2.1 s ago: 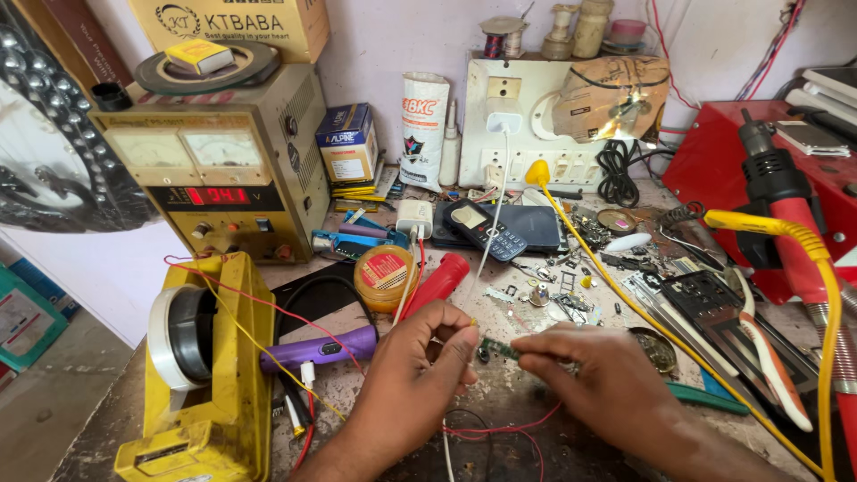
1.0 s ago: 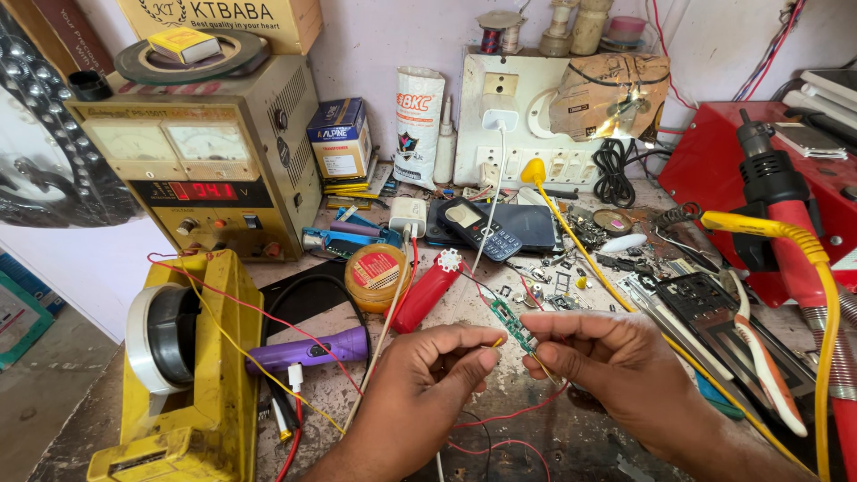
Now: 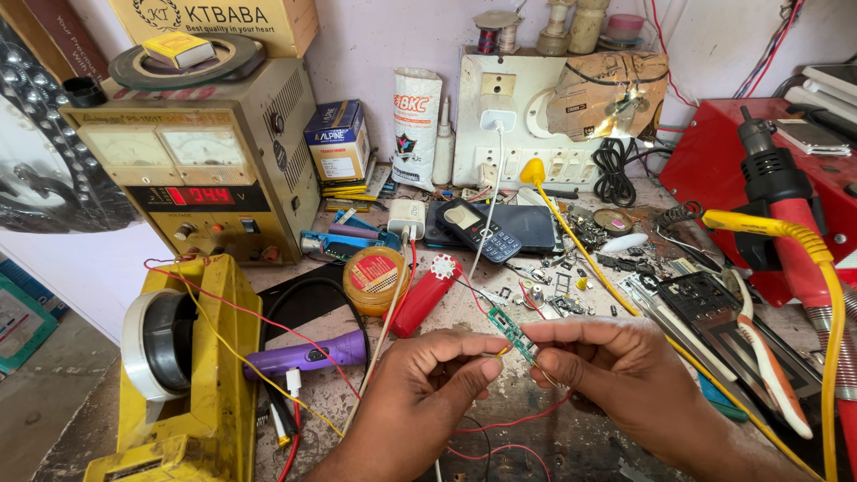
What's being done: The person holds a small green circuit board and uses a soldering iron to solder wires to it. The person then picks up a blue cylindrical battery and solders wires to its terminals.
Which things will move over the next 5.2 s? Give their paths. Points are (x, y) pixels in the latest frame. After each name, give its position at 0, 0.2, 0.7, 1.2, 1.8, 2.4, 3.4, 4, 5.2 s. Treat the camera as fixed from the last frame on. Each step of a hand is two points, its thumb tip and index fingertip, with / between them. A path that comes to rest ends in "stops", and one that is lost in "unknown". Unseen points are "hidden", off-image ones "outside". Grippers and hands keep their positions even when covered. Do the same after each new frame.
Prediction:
small green circuit board: (513, 335) (513, 334) (513, 335) (510, 332) (510, 332) (510, 333) (500, 345) (506, 335) (498, 343)
left hand: (493, 373)/(505, 355) (494, 372)/(506, 355) (493, 373)/(505, 355) (494, 370)/(503, 352) (493, 369)/(503, 350) (493, 369)/(502, 353) (501, 378)/(506, 375) (490, 375)/(500, 366) (485, 353)/(462, 333)
right hand: (548, 365)/(528, 337) (550, 365)/(535, 337) (550, 367)/(535, 341) (552, 361)/(537, 336) (549, 367)/(536, 335) (553, 364)/(532, 333) (547, 370)/(528, 339) (548, 364)/(542, 336) (535, 373)/(542, 353)

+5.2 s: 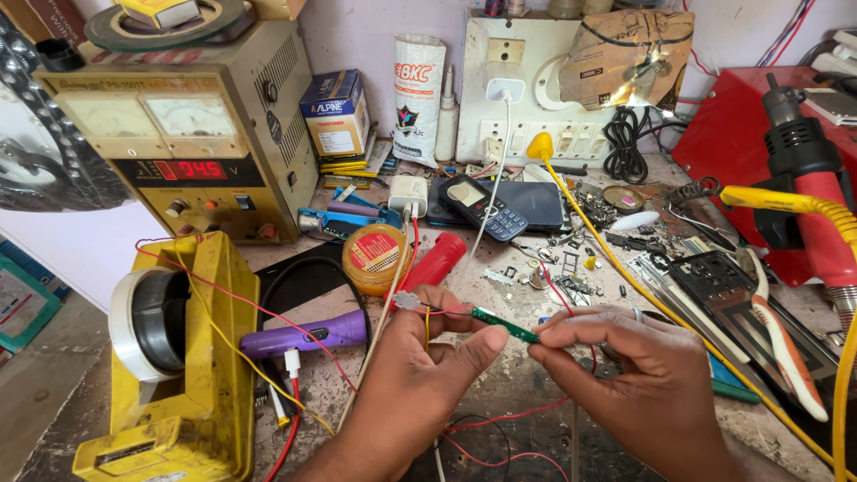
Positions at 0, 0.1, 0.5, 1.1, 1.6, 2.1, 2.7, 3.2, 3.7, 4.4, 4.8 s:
small green circuit board: (505, 325) (507, 322) (496, 342) (502, 357) (510, 361) (508, 356) stops
yellow soldering iron: (747, 197) (747, 197) (747, 197) (747, 197) (747, 197) (747, 197) (747, 197) (747, 197) (747, 197) (734, 186) (714, 254)
thin yellow wire: (305, 408) (304, 419) (303, 424) (306, 427) (307, 426) (303, 425) (307, 422) stops
left hand: (492, 336)/(467, 315) (468, 322)/(466, 328) (466, 346)/(474, 310) (483, 369)/(481, 363) (487, 363)/(494, 354) (496, 363)/(498, 352) (488, 373)/(486, 358) (489, 368)/(486, 352) (492, 369)/(489, 358) stops
right hand: (544, 357)/(552, 336) (544, 354)/(550, 329) (527, 363)/(527, 337) (516, 381)/(509, 346) (529, 374)/(529, 357) (534, 369)/(529, 352) (537, 358)/(538, 344) (548, 352)/(544, 327) (615, 277)/(629, 240) (726, 199)/(729, 176) (727, 239)/(709, 248)

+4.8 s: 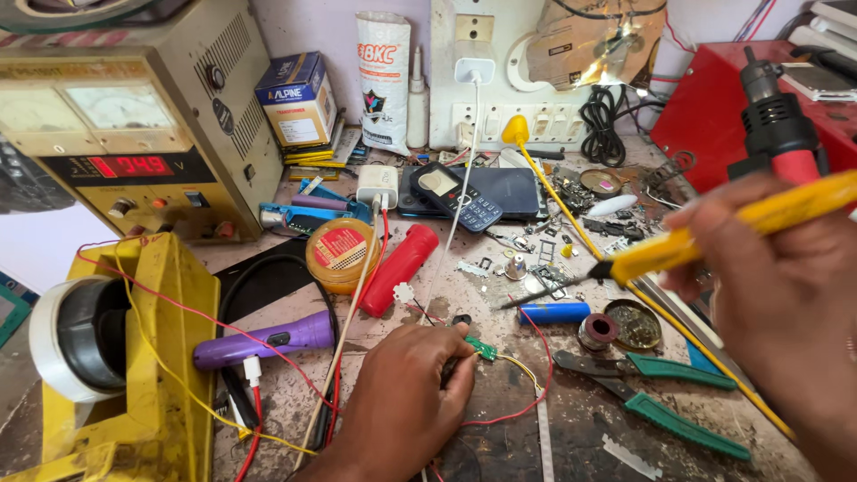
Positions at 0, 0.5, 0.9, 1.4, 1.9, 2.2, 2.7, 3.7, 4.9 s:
small green circuit board: (481, 348) (482, 352) (482, 355) (481, 353) (482, 354) (485, 354) (486, 354) (498, 348) (500, 346)
yellow soldering iron: (696, 241) (677, 278) (665, 294) (664, 301) (659, 299) (661, 295) (673, 295) (683, 290) (670, 297)
left hand: (467, 366)/(463, 358) (472, 367)/(464, 354) (471, 367)/(457, 371) (472, 367)/(461, 365) (473, 362)/(463, 367) (472, 365)/(460, 366) (478, 377)/(472, 360) (486, 364)/(482, 347) (490, 367)/(486, 355)
right hand: (710, 225)/(691, 235) (697, 263)/(680, 262) (687, 277)/(675, 274) (673, 288)/(666, 286) (665, 283)/(659, 285) (670, 280)/(660, 281) (678, 280)/(672, 280) (690, 273)/(681, 273) (672, 283)/(663, 283)

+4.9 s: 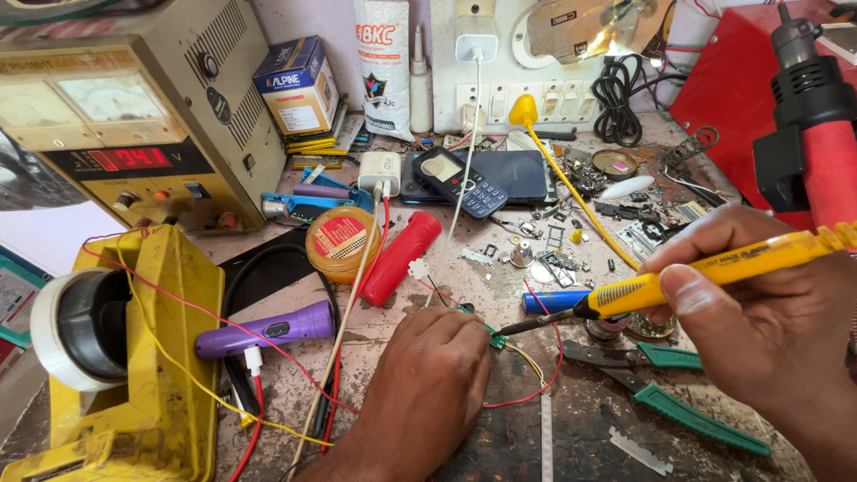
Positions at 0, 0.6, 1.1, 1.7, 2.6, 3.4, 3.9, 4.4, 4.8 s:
small green circuit board: (494, 336) (493, 337) (495, 339) (494, 340) (494, 342) (471, 337) (470, 332) (466, 332) (475, 328)
yellow soldering iron: (669, 284) (669, 294) (674, 285) (671, 289) (718, 256) outside (825, 92) (753, 151) (753, 151)
thin yellow wire: (273, 426) (271, 425) (272, 426) (271, 428) (270, 431) (214, 443) (222, 451) (185, 456) (185, 456)
left hand: (483, 357)/(479, 345) (482, 353)/(481, 344) (484, 353)/(479, 347) (481, 354)/(477, 348) (477, 362)/(481, 342) (447, 342)/(446, 313) (448, 338)/(443, 311) (442, 336)/(433, 299) (461, 344)/(471, 308)
right hand: (675, 269)/(666, 269) (664, 286)/(660, 284) (669, 276)/(666, 274) (666, 283)/(660, 283) (754, 229)/(742, 229) outside outside (606, 298)/(628, 254) (505, 312)/(529, 278)

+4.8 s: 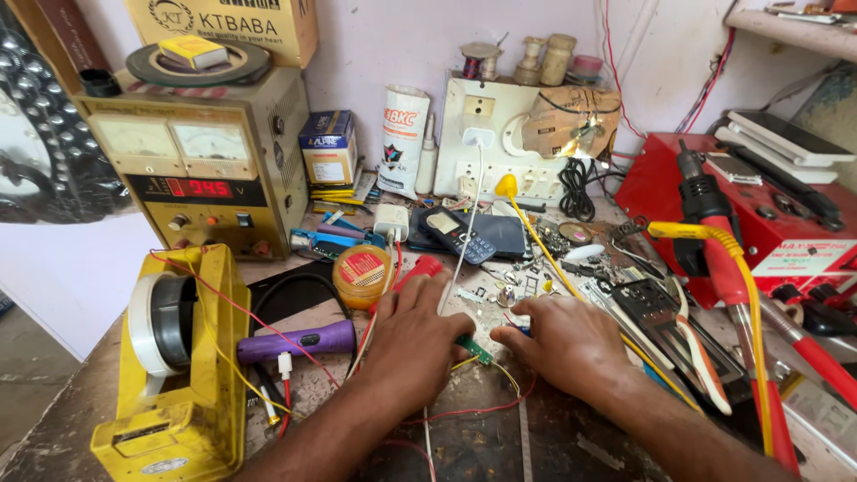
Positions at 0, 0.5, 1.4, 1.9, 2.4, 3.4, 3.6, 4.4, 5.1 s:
small green circuit board: (473, 348) (481, 299) (503, 290) (469, 272) (465, 284) (469, 289) stops
thin yellow wire: (274, 404) (390, 407) (422, 378) (416, 378) (416, 386) stops
thin red wire: (479, 411) (486, 391) (533, 403) (498, 398) (529, 397) (528, 413) (530, 414) (522, 412) (523, 410)
left hand: (462, 361)/(469, 333) (462, 313)/(476, 294) (490, 289)/(494, 255) (461, 266)/(463, 240) (462, 278)/(460, 243) (463, 281)/(466, 259) stops
right hand: (496, 337)/(513, 313) (508, 305)/(501, 293) (520, 300)/(510, 312) (521, 313)/(516, 292) (518, 313)/(507, 294) (502, 320)/(497, 307) stops

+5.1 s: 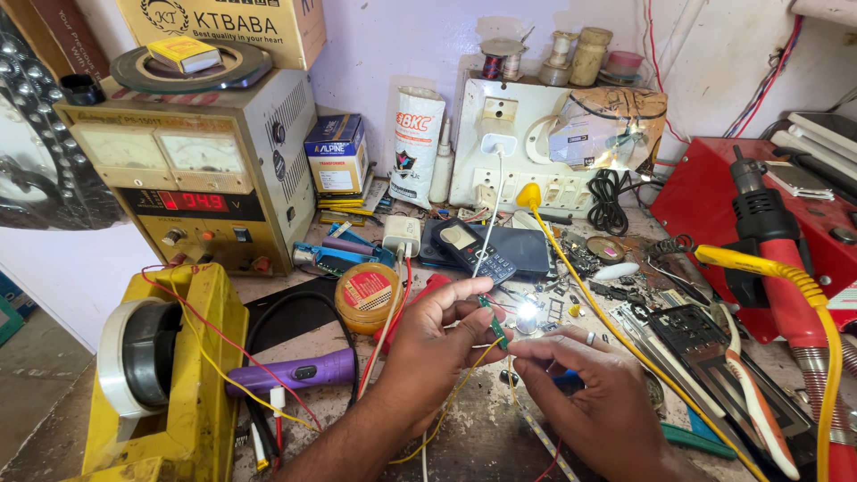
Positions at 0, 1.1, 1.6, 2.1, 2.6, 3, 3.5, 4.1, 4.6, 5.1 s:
small green circuit board: (493, 321) (508, 313) (506, 309) (508, 311) (507, 309) (505, 318) stops
thin yellow wire: (412, 453) (458, 402) (465, 398) (464, 407) (460, 410) (455, 418) (451, 421) (448, 422) stops
left hand: (488, 314)/(490, 286) (468, 294)/(491, 287) (480, 293)/(503, 301) (487, 294)/(498, 305) (494, 310)/(494, 280) (486, 307)/(492, 289) (480, 302)/(490, 289) (486, 304)/(492, 290) (488, 308)/(494, 291) (482, 302)/(491, 295)
right hand: (522, 366)/(518, 352) (535, 352)/(535, 339) (535, 352)/(531, 343) (535, 352)/(528, 343) (535, 348)/(529, 342) (531, 350)/(525, 344) stops

